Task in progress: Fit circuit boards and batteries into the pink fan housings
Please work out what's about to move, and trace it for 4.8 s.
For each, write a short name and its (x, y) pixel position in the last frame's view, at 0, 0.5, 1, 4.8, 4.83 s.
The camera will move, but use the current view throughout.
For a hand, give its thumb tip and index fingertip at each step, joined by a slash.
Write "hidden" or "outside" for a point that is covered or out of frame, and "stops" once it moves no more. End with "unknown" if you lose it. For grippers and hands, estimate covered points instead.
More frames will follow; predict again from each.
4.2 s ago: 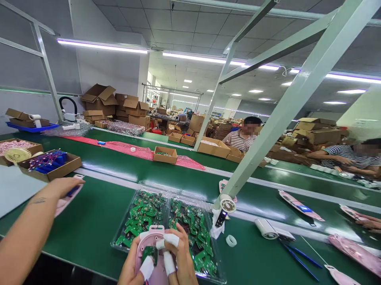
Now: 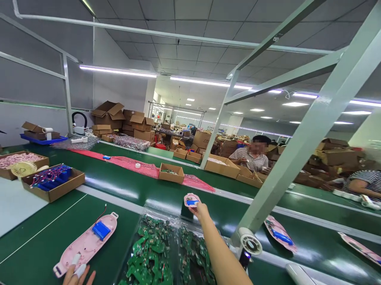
pink fan housing with blue battery: (192, 201) (238, 221) stops
pink fan housing with blue battery: (88, 244) (92, 230) (92, 245) outside outside
green circuit board: hidden hidden (163, 241) outside outside
right hand: (192, 195)/(191, 197) (174, 226)/(170, 222) (173, 239)/(168, 239) outside/(176, 279) outside/(176, 278)

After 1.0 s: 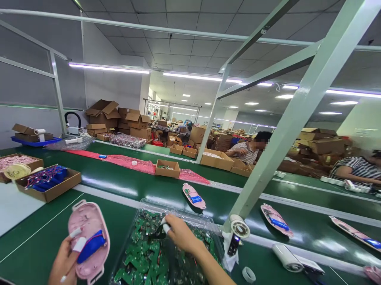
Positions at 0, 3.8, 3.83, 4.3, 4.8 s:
pink fan housing with blue battery: (89, 240) (167, 282) (166, 280) outside outside
green circuit board: (158, 232) (164, 278) (163, 276) outside (158, 284)
right hand: (168, 229)/(163, 229) (176, 283)/(168, 263) outside/(169, 262) (186, 280)/(171, 265) outside/(175, 265)

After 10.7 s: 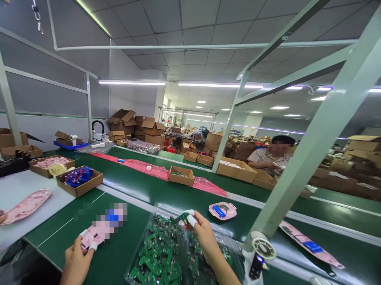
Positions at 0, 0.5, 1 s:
green circuit board: (183, 218) (195, 238) (197, 262)
left hand: (91, 244)/(85, 236) (94, 239)/(95, 232) unknown
right hand: (188, 218)/(185, 218) (201, 236)/(194, 232) (200, 259)/(193, 251)

